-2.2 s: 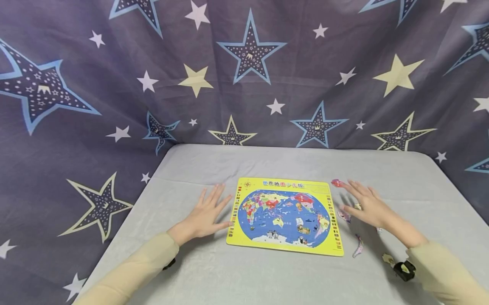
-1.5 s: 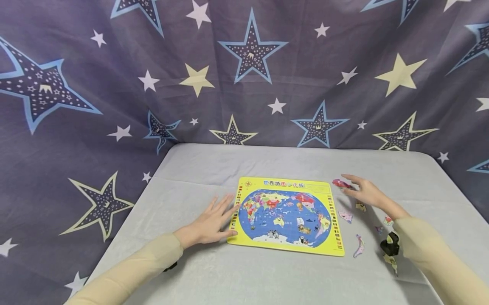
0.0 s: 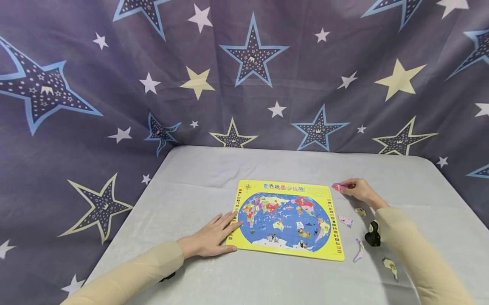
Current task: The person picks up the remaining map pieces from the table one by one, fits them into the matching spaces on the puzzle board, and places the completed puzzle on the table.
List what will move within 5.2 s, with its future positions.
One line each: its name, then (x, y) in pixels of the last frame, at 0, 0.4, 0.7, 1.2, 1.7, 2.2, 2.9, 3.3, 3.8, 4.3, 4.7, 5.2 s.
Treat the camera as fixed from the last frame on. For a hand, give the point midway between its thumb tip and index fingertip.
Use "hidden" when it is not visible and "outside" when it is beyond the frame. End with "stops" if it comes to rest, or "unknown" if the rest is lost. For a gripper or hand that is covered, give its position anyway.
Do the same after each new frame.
pink Canada map piece: (338, 187) (339, 187) (339, 187) (338, 184) (329, 186) (316, 193) (306, 200) stops
right hand: (335, 186) (336, 187) (338, 187) (337, 183) (326, 185) (314, 192) (304, 198) stops

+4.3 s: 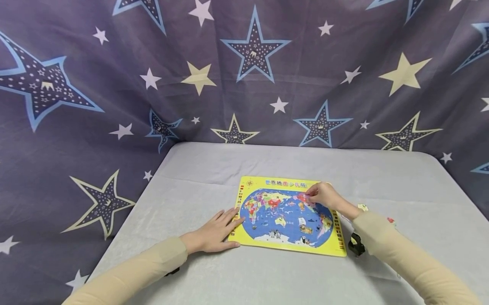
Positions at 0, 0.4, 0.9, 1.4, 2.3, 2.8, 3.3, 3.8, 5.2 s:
lilac United States map piece: (348, 217) (348, 217) (348, 217) (348, 217) (347, 215) (348, 217) (348, 216) (348, 216) (326, 205)
right hand: (301, 196) (301, 196) (303, 196) (321, 199) (339, 215) (341, 217) (340, 217) (341, 216) (322, 204)

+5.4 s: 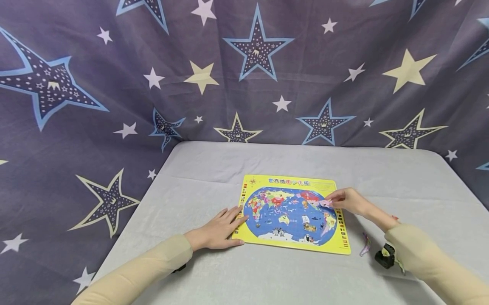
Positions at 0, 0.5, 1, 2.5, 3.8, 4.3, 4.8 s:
lilac United States map piece: (326, 203) (319, 203) (316, 202) stops
right hand: (323, 202) (316, 200) (313, 199) (310, 201) (310, 201) (321, 196) (339, 192)

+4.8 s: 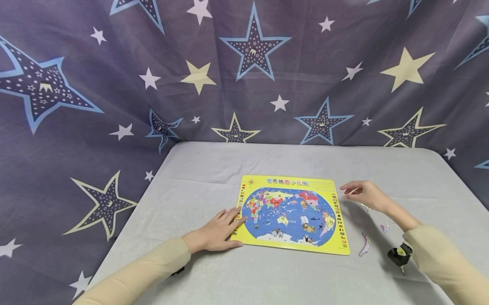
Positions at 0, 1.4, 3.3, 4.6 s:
pale yellow Australia map piece: (364, 207) (365, 203) (365, 204) (354, 201)
right hand: (338, 192) (357, 204) (358, 205) (348, 202)

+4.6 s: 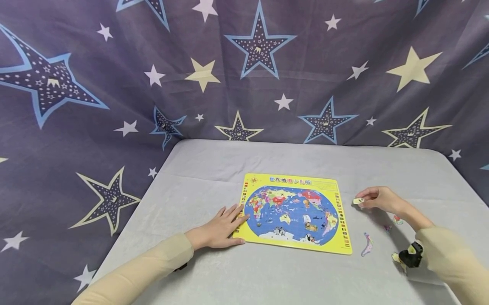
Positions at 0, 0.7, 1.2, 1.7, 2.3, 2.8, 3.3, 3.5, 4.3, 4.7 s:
pale yellow Australia map piece: (358, 201) (334, 202) (321, 202) (309, 203) (299, 205) (293, 208) (288, 212) (287, 214) (285, 217) (284, 218)
right hand: (351, 201) (328, 202) (316, 202) (305, 202) (295, 203) (289, 206) (283, 211) (283, 213) (280, 215) (279, 216)

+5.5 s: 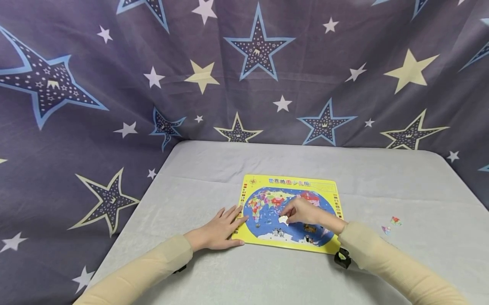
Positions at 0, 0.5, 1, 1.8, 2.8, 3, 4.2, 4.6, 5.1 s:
right hand: (277, 219) (277, 219) (278, 221) (301, 212) (341, 219) (345, 223) (358, 242) stops

